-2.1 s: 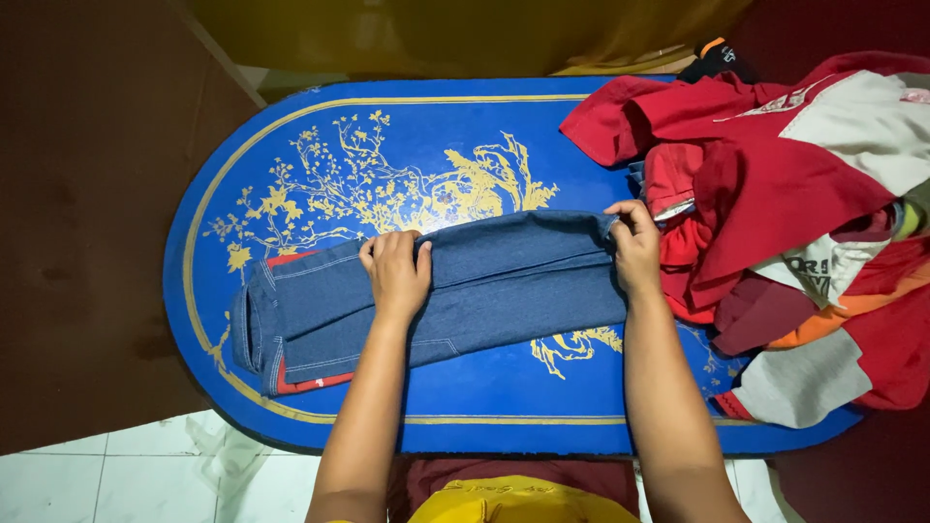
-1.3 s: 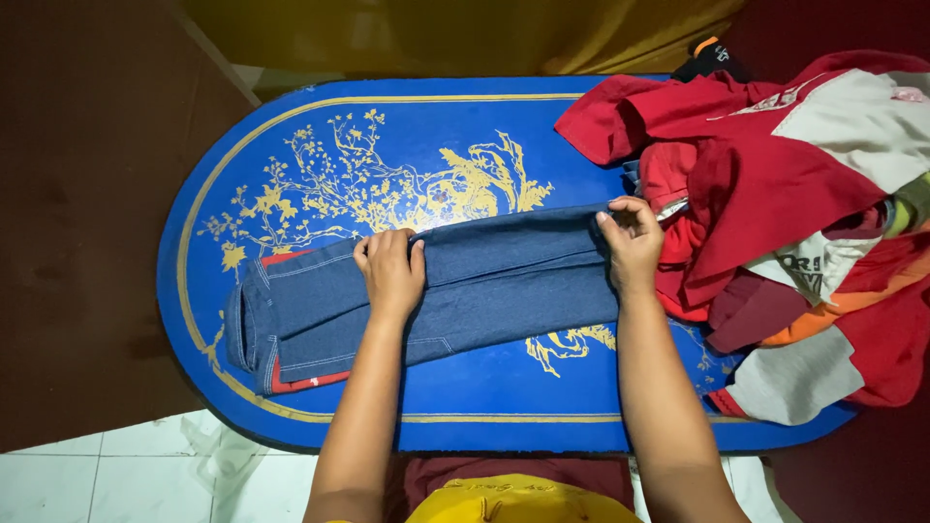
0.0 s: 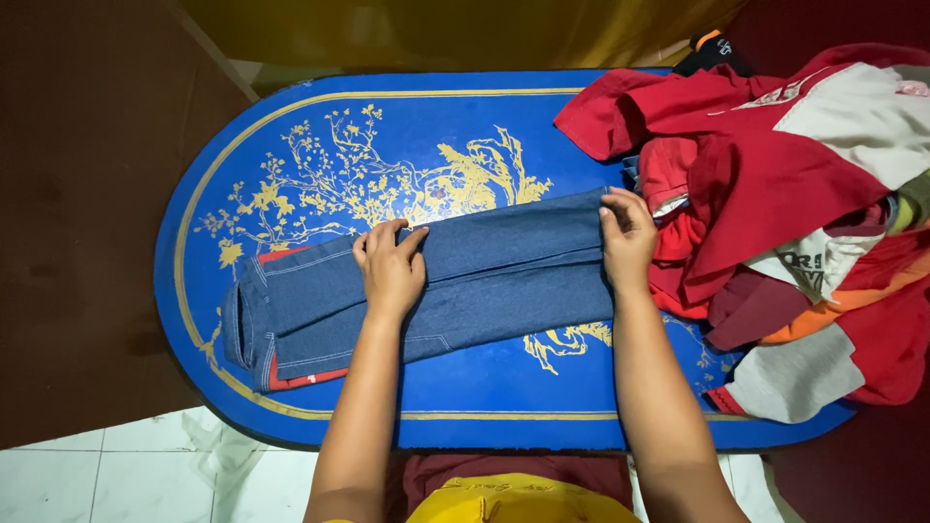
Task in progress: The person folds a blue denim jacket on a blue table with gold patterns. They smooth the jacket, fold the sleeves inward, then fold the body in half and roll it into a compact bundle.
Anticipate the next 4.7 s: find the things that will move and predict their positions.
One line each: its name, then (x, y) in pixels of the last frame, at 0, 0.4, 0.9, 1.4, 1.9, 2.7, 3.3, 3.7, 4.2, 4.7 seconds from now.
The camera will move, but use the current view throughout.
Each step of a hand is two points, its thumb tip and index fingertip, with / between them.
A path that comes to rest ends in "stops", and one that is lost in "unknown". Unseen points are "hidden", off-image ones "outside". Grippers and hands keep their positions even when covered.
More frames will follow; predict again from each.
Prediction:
left hand: (414, 252)/(427, 235) (457, 288)/(450, 271) (456, 285)/(447, 269) (454, 285)/(444, 283) (446, 271)/(454, 244) (442, 280)/(466, 241) stops
right hand: (599, 211)/(600, 198) (554, 259)/(551, 250) (564, 245)/(561, 242) (569, 256)/(572, 253) (541, 244)/(537, 233) (542, 232)/(582, 202) (480, 271)/(487, 230) (514, 244)/(542, 207) (472, 277)/(484, 233) (524, 241)/(546, 205)

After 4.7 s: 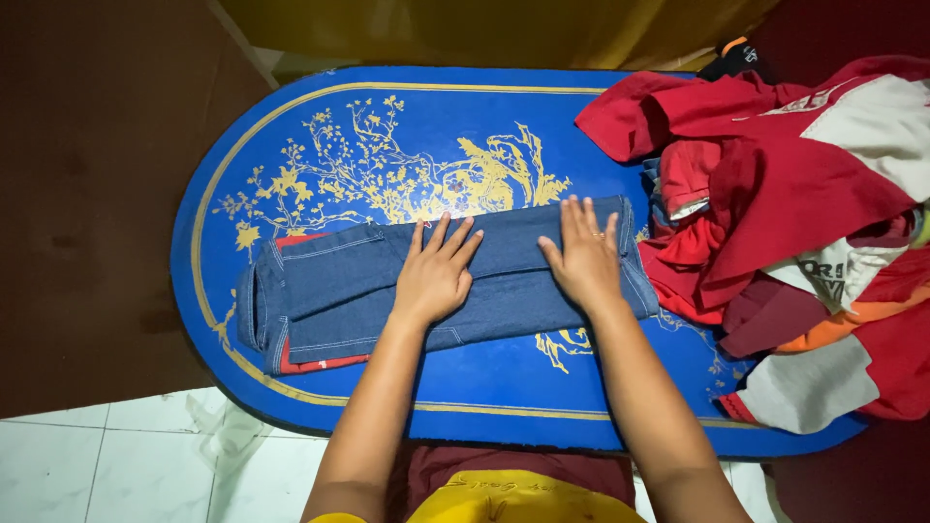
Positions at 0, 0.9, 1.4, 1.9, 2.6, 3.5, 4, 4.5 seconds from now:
blue denim jacket: (443, 285) (443, 285) (443, 285) (443, 285) (443, 284) (446, 246) stops
left hand: (461, 270)/(482, 233) (461, 271)/(479, 234) (468, 267)/(465, 237) (388, 249)/(360, 225) (338, 252)/(335, 241) (343, 205)/(342, 201) (446, 217)/(438, 191) (449, 221)/(442, 188)
right hand: (540, 238)/(564, 203) (477, 275)/(488, 229) (489, 265)/(502, 223) (489, 264)/(500, 224) (490, 264)/(501, 224) (498, 247)/(495, 206) (476, 234)/(492, 196) (458, 231)/(474, 194)

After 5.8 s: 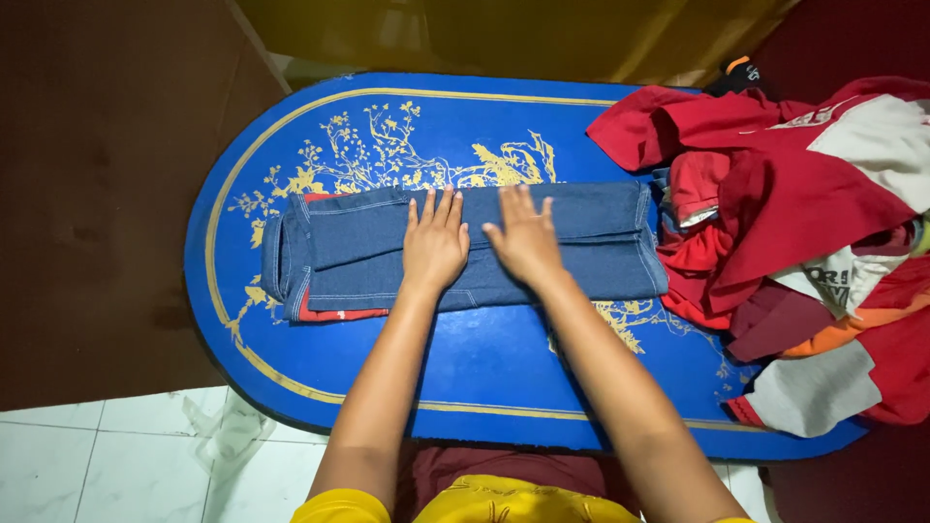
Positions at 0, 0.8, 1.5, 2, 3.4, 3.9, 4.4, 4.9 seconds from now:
left hand: (465, 226)/(459, 193) (464, 225)/(459, 196) (462, 227)/(460, 198) (487, 258)/(482, 224) (498, 269)/(487, 231) (499, 266)/(486, 231) (496, 263)/(488, 230) (489, 263)/(484, 231)
right hand: (483, 225)/(501, 189) (548, 223)/(570, 193) (477, 252)/(494, 214) (490, 247)/(495, 216) (499, 260)/(510, 219) (547, 248)/(550, 212) (513, 250)/(521, 215) (495, 253)/(488, 221)

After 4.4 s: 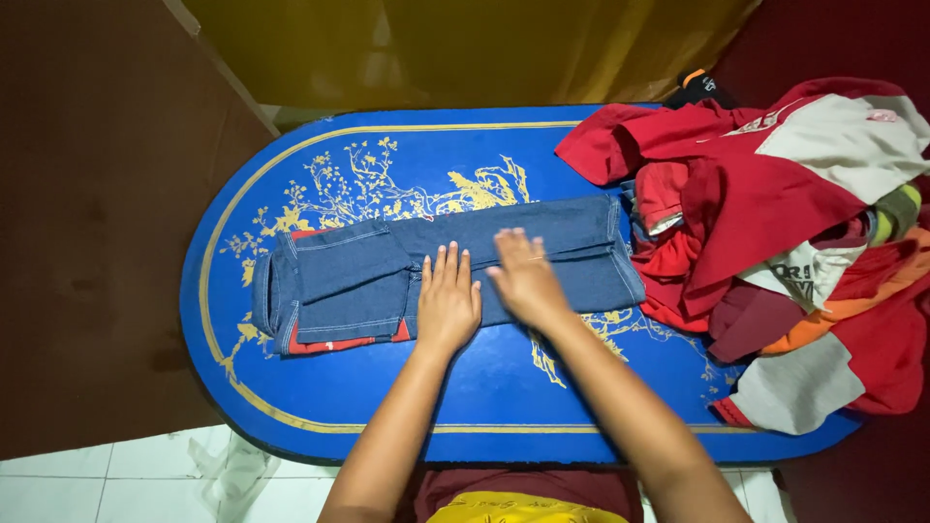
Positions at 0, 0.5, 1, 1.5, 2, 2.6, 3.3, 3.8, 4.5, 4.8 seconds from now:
left hand: (476, 284)/(465, 253) (469, 285)/(462, 254) (460, 304)/(460, 272) (419, 294)/(391, 262) (370, 285)/(338, 263) (415, 262)/(380, 243) (430, 258)/(403, 232) (449, 258)/(438, 230) stops
right hand: (491, 270)/(497, 236) (474, 273)/(465, 244) (465, 276)/(464, 245) (457, 282)/(460, 248) (456, 283)/(460, 250) (457, 282)/(460, 250) (457, 282)/(461, 249) (457, 276)/(461, 246) (485, 244)/(502, 211) (557, 226)/(591, 199)

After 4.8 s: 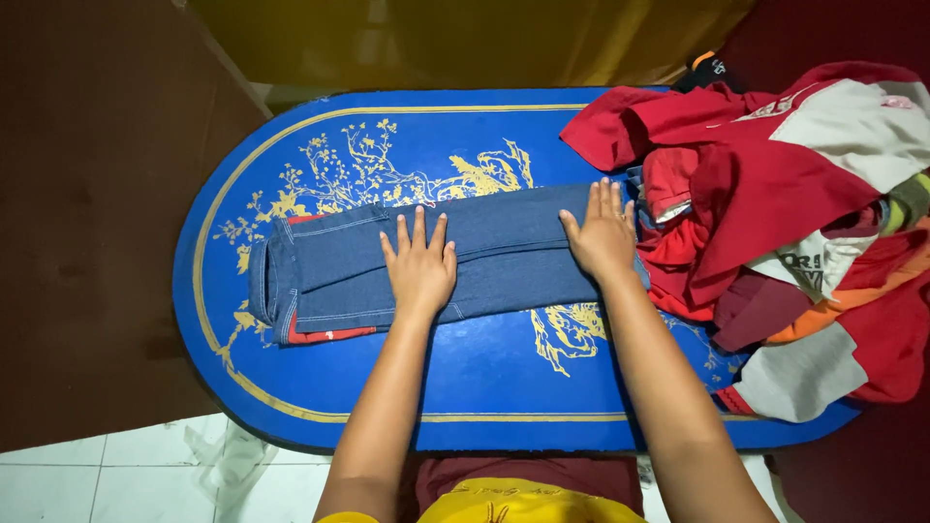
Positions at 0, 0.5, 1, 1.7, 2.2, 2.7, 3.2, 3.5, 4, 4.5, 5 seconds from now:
blue denim jacket: (446, 260) (446, 260) (446, 260) (445, 261) (438, 259) (386, 269) (384, 268) (380, 267) (413, 256) (485, 248) (485, 247)
left hand: (451, 246)/(443, 218) (451, 246)/(444, 218) (451, 246)/(443, 219) (451, 245)/(443, 219) (456, 244)/(444, 217) (435, 250)/(424, 208) (433, 248)/(435, 220) (406, 249)/(405, 224) (449, 237)/(446, 206) (522, 232)/(513, 198) (520, 238)/(509, 204)
right hand: (562, 213)/(596, 186) (474, 250)/(492, 213) (546, 216)/(574, 189) (588, 222)/(601, 204) (571, 207)/(580, 181) (451, 246)/(447, 213) (509, 236)/(510, 218) (476, 253)/(493, 250) (518, 236)/(528, 225) (587, 225)/(599, 209) (532, 232)/(544, 199)

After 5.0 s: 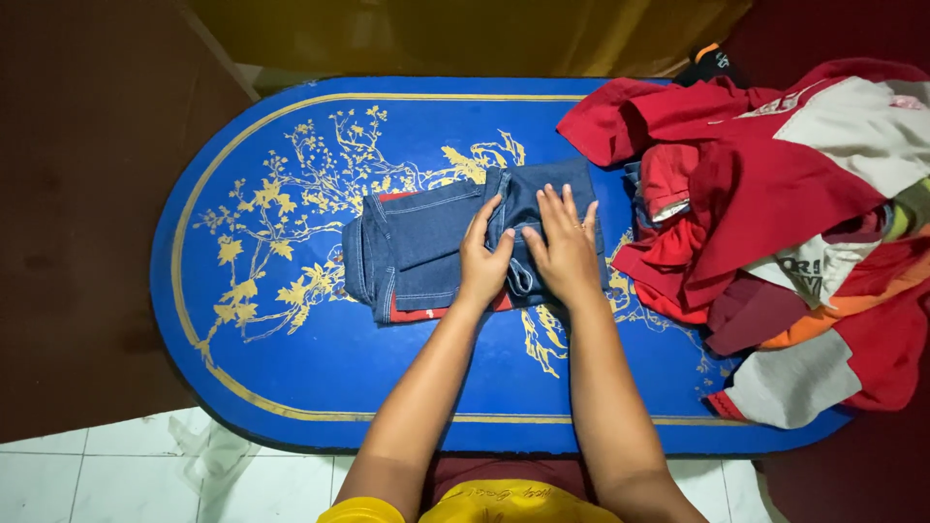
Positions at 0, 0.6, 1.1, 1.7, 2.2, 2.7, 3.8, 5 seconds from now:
blue denim jacket: (475, 243) (455, 244) (445, 250) stops
left hand: (512, 234)/(501, 199) (450, 232)/(449, 206) (384, 246)/(370, 209) (375, 254)/(369, 224) (389, 255)/(394, 241) (414, 264)/(409, 256) (376, 245)/(361, 224) (382, 245)/(379, 223)
right hand: (524, 228)/(538, 195) (533, 226)/(536, 192) (496, 247)/(503, 206) (505, 255)/(519, 206) (489, 264)/(488, 226) stops

